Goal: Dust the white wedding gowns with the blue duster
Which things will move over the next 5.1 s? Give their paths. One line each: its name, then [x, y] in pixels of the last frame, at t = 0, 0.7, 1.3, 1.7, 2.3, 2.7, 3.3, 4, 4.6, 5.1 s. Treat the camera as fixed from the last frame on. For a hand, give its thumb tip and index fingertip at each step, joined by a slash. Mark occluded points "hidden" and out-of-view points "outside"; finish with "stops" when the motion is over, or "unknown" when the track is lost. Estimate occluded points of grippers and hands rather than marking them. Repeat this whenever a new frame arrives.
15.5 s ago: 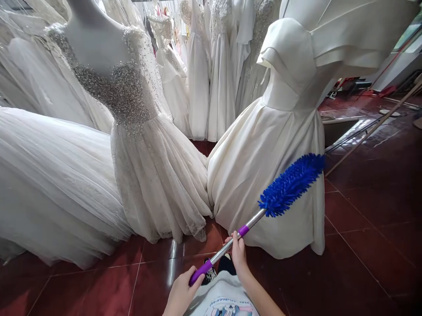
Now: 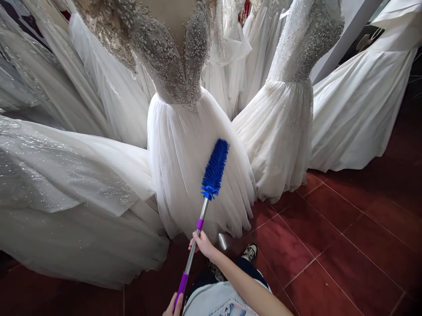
blue duster with purple and silver handle: [204, 209] [221, 199] [227, 246] [211, 189] [216, 242] [221, 214] [193, 242] [148, 224] [123, 208] [100, 193]
left hand: [185, 291]/[184, 295] [187, 288]/[189, 285] unknown
right hand: [191, 228]/[194, 233] [206, 227]/[205, 230] [209, 259]/[209, 263] [196, 223]/[197, 223] [201, 259]/[202, 266] [204, 240]/[205, 242] [180, 254]/[181, 260] [129, 245]/[128, 251] unknown

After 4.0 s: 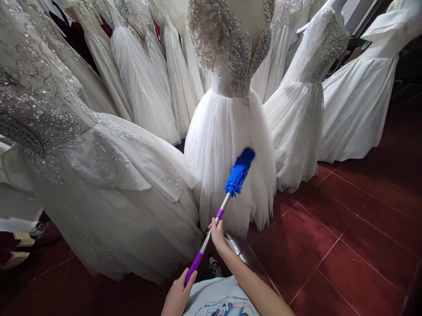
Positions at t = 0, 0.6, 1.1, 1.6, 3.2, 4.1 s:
blue duster with purple and silver handle: [226, 201] [207, 186] [191, 173] [197, 178] [209, 148] [179, 179]

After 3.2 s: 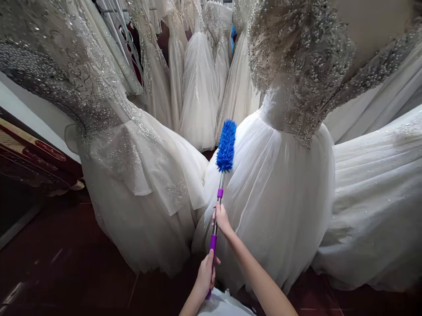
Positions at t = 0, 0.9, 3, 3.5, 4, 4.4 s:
blue duster with purple and silver handle: [222, 181] [176, 198] [138, 208] [174, 177] [178, 196] [194, 181]
left hand: [210, 249]/[219, 262] [160, 272]/[165, 285] unknown
right hand: [217, 201]/[214, 208] [169, 221]/[167, 230] [109, 237]/[108, 247] unknown

